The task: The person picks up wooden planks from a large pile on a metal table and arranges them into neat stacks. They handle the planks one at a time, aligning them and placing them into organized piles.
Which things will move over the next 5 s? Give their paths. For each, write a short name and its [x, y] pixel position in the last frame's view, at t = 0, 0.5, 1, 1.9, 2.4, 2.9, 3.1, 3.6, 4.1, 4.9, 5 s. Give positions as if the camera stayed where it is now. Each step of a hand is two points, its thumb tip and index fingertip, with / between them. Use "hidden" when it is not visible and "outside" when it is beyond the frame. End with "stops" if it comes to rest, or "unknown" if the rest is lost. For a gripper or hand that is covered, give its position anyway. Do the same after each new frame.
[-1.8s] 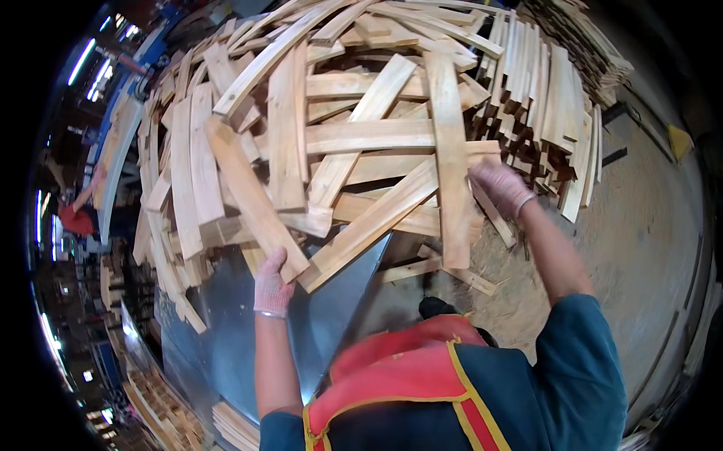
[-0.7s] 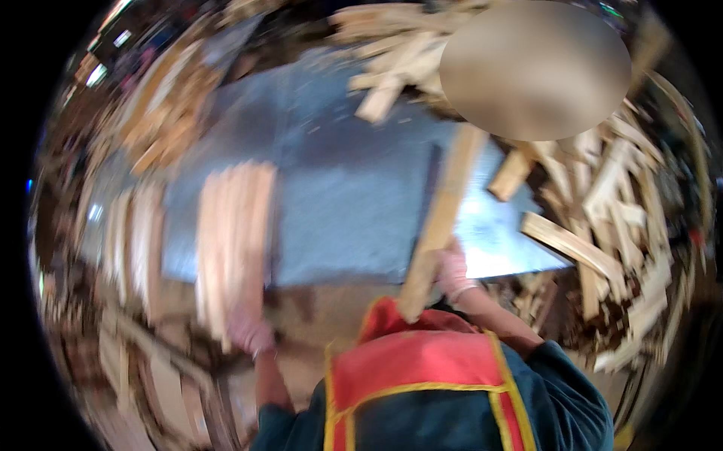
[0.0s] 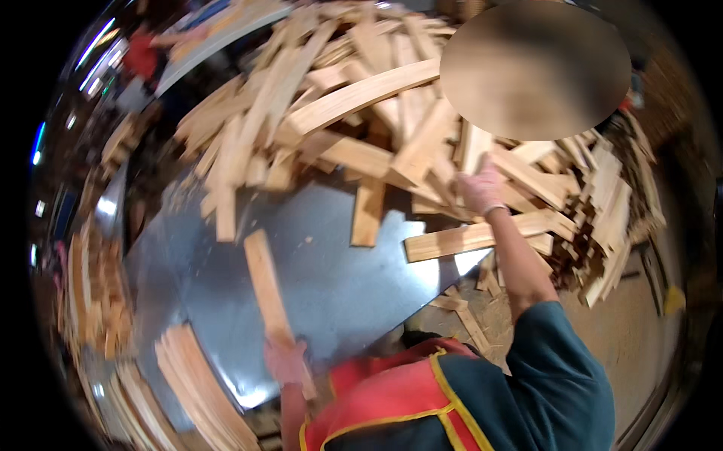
long light wooden plank: [273, 307] [265, 325] [207, 382] hidden hidden hidden hidden hidden hidden hidden hidden
knotted wooden plank: [474, 147] [368, 199] [321, 288] [318, 279] [312, 305] [279, 29] hidden hidden hidden hidden hidden
pale wide wooden plank: hidden hidden [361, 159] [361, 159] [361, 159] [361, 159] [378, 162] [464, 152] [624, 213] hidden hidden
light wooden plank: hidden hidden [444, 245] [444, 245] [444, 245] [444, 245] [444, 245] [444, 245] [464, 257] [266, 338] [250, 352]
light wooden plank: hidden hidden hidden hidden hidden hidden hidden [409, 125] [409, 125] [347, 221] [304, 254]
left hand: [302, 344]/[273, 334] [279, 347]/[278, 338] [226, 406]/[203, 398] [339, 290]/[305, 274] [328, 319]/[327, 306] [302, 366]/[298, 347] [323, 364]/[319, 342] [347, 313]/[333, 287] [404, 287]/[413, 254] [307, 391]/[308, 377] [290, 396]/[284, 382]
right hand: [460, 174]/[486, 159] [404, 293]/[401, 248] [377, 340]/[379, 315] [605, 225]/[616, 220] [376, 388]/[362, 378] [359, 163]/[360, 151] [357, 217]/[361, 207] [436, 224]/[437, 212] [612, 223]/[615, 226] [361, 297]/[372, 277] [342, 327]/[343, 298]

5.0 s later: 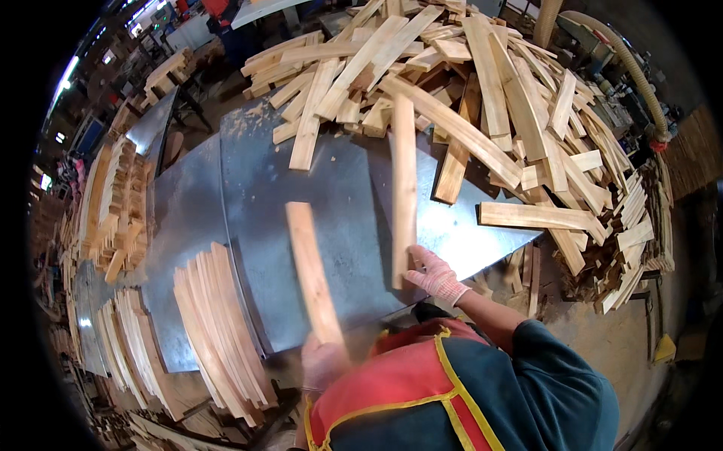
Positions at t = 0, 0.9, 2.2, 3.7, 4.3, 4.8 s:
light wooden plank: [315, 282] [252, 315] hidden hidden hidden hidden
light wooden plank: [403, 189] [379, 185] [246, 319] hidden hidden hidden
light wooden plank: [454, 126] [428, 177] [309, 241] [357, 249] [248, 306] hidden
long tan wooden plank: hidden hidden hidden [464, 184] [457, 193] [369, 236]
left hand: [335, 341]/[329, 326] [391, 276]/[361, 250] [320, 309]/[311, 298] [366, 280]/[360, 264] [271, 336]/[247, 316] [377, 286]/[346, 258]
right hand: [408, 274]/[413, 247] [439, 233]/[444, 205] [309, 228]/[314, 211] [395, 288]/[379, 269] [465, 194]/[467, 186] [421, 156]/[424, 161]

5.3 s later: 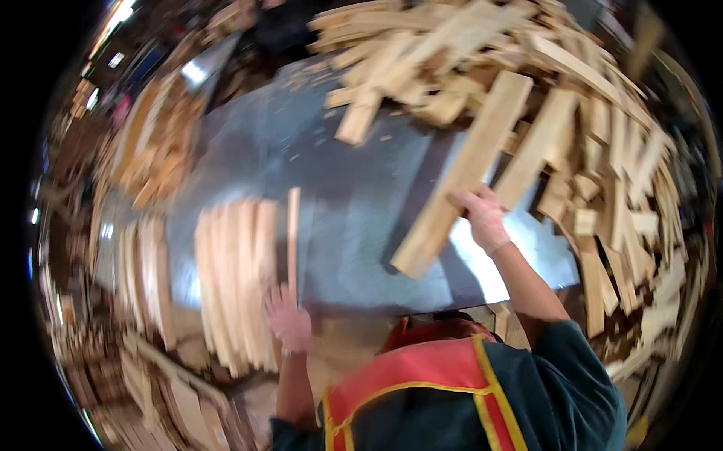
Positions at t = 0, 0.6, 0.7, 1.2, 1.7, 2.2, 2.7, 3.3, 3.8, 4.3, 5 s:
long tan wooden plank: [294, 254] [273, 282] [270, 287] [272, 285] [261, 309] [261, 309] [288, 264] hidden hidden hidden hidden
wide tan wooden plank: [463, 175] [245, 281] [226, 284] [231, 293] [236, 302] [241, 311] hidden hidden hidden hidden hidden
reddish wooden plank: hidden hidden hidden hidden hidden hidden hidden [628, 252] [514, 256] [438, 283] [371, 236]
tan wooden plank: hidden hidden hidden hidden hidden hidden hidden hidden [598, 162] [598, 162] [458, 233]
left hand: [297, 309]/[281, 286] [248, 311]/[238, 299] [233, 308]/[221, 297] [310, 321]/[290, 302] [292, 304]/[275, 288] [246, 314]/[245, 306] [309, 297]/[282, 275] [296, 289]/[277, 262] [456, 307]/[447, 265] [392, 325]/[399, 313] [374, 303]/[362, 284]
right hand: [456, 195]/[454, 187] [331, 286]/[307, 266] [349, 286]/[329, 265] [354, 323]/[339, 304] [359, 330]/[351, 310] [376, 339]/[371, 317] [449, 278]/[449, 259] [598, 222]/[622, 202] [476, 314]/[502, 280] [521, 258]/[518, 255] [440, 230]/[438, 229]

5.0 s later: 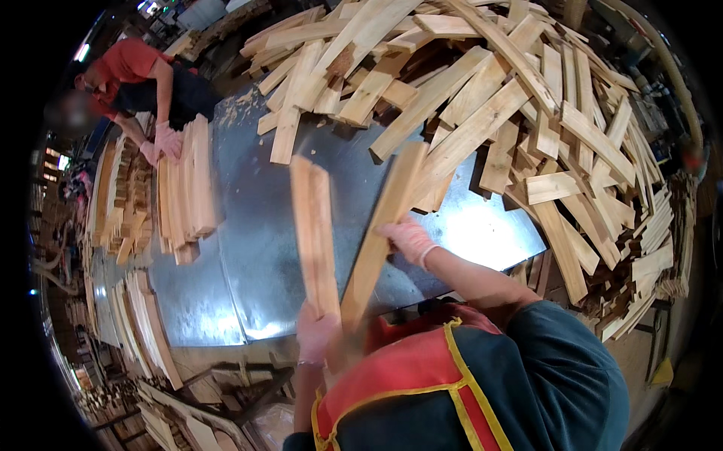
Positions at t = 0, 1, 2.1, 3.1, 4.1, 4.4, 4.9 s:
reddish wooden plank: [316, 248] [264, 287] [263, 286] [239, 285] [182, 295] [183, 302] [183, 302]
tan wooden plank: [382, 231] [259, 287] [265, 285] [248, 283] [207, 288] stops
smooth tan wooden plank: [472, 138] [374, 222] [277, 269] [277, 269] [284, 262] [240, 284] [231, 278]
rough knotted wooden plank: hidden hidden hidden hidden hidden [391, 119] [429, 110]
left hand: [331, 312]/[318, 295] [252, 298]/[287, 294] [255, 307]/[285, 293] [257, 312]/[257, 296] [207, 327]/[190, 314] [238, 311]/[222, 295] [298, 321]/[283, 296]
right hand: [379, 228]/[380, 227] [386, 225]/[387, 207] [323, 282]/[330, 264] [265, 290]/[268, 282] [303, 293]/[314, 263] [260, 309]/[269, 283] [402, 144]/[430, 149]

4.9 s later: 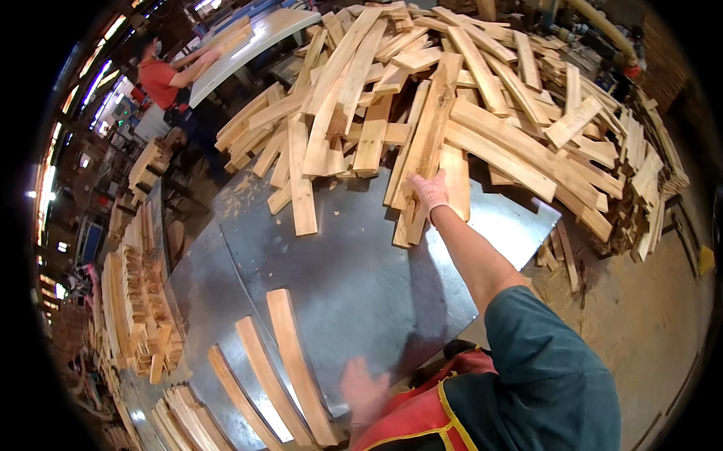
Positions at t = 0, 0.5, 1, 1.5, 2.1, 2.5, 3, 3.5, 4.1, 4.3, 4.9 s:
reddish wooden plank: [241, 400] [241, 400] [241, 400] [241, 400] [241, 400] [241, 400] [241, 400] [241, 400] [241, 400] [241, 400] [231, 388]
smooth tan wooden plank: [296, 363] [294, 362] [270, 382] [277, 393] [277, 393] [277, 393] [291, 385] [278, 381] [277, 380] [281, 379] [289, 385]
rough knotted wooden plank: [432, 135] [369, 262] [355, 286] [338, 146] hidden hidden hidden hidden hidden hidden hidden
tan wooden plank: hidden hidden [349, 263] [385, 269] [385, 269] [385, 269] [385, 269] [385, 269] [323, 351] [300, 367] [308, 373]
light wooden plank: [499, 158] [499, 158] [499, 158] [499, 158] [482, 153] [366, 297] [314, 370] [284, 374] hidden hidden hidden
left hand: [382, 378]/[357, 361] [323, 386]/[293, 383] [307, 406]/[281, 405] [361, 390]/[337, 377] [443, 341]/[420, 324] [396, 335]/[362, 325] [325, 415]/[304, 419] [333, 417]/[300, 410] [318, 414]/[296, 417] [313, 414]/[303, 412] [284, 443]/[281, 433]
right hand: [412, 178]/[434, 174] [421, 298]/[416, 273] [402, 313]/[396, 281] [400, 194]/[397, 169] [508, 181]/[510, 167] [369, 302]/[370, 284] [305, 363]/[311, 355] [350, 342]/[341, 316] [340, 369]/[337, 354] [328, 397]/[326, 390] [363, 387]/[358, 379]

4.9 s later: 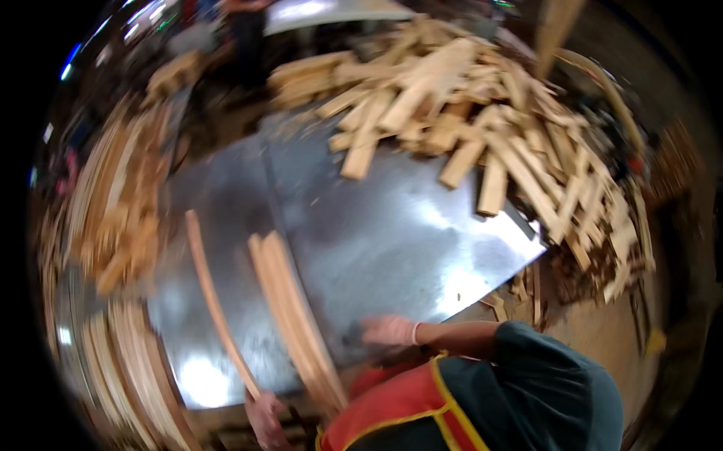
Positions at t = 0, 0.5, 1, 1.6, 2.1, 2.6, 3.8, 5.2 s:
wide light wooden plank: hidden [490, 210] [531, 50] hidden hidden hidden hidden hidden
pale wooden plank: hidden [585, 192] [586, 185] [469, 189] [325, 302] hidden hidden hidden
pale pinkish wooden plank: hidden [523, 128] [523, 128] [523, 128] [523, 128] [502, 177] hidden [525, 231]
left hand: [267, 393]/[263, 381] [456, 315]/[454, 313] [505, 191]/[493, 171] [454, 264]/[429, 253] [316, 358]/[280, 346] [410, 302]/[389, 273] [394, 303]/[380, 280] [514, 271]/[501, 260]
right hand: [367, 343]/[360, 335] [441, 294]/[433, 287] [554, 216]/[565, 216] [455, 294]/[457, 253] [467, 261]/[461, 250] [491, 182]/[482, 162] unknown

